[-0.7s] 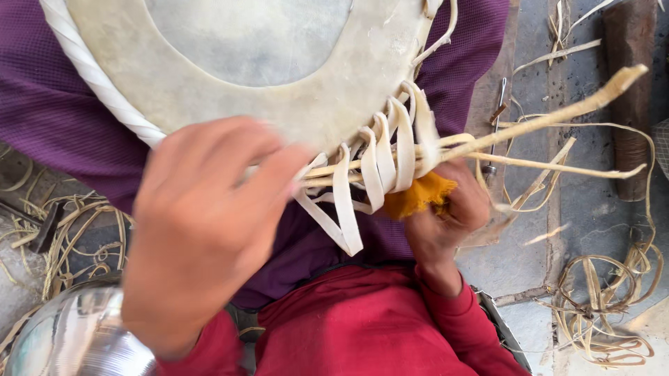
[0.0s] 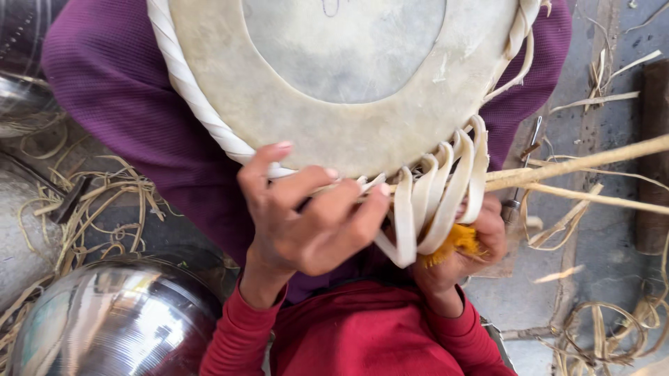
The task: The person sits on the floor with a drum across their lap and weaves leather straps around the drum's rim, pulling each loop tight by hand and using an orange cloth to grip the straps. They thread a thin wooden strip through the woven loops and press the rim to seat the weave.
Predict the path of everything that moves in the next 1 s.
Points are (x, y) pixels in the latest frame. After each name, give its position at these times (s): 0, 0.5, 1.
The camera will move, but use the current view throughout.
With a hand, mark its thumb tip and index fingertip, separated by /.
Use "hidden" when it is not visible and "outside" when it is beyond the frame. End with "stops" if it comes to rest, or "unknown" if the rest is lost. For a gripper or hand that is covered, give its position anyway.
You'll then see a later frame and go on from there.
orange cloth: (456, 242) (460, 227) (515, 274)
white leather strap: (441, 193) (444, 183) (457, 172)
thin tan strips: (528, 178) (534, 159) (516, 195)
left hand: (364, 193)/(379, 199) (378, 181)/(380, 196) (368, 177)/(380, 188)
right hand: (425, 211)/(455, 209) (443, 204)/(454, 187) (557, 219)/(525, 231)

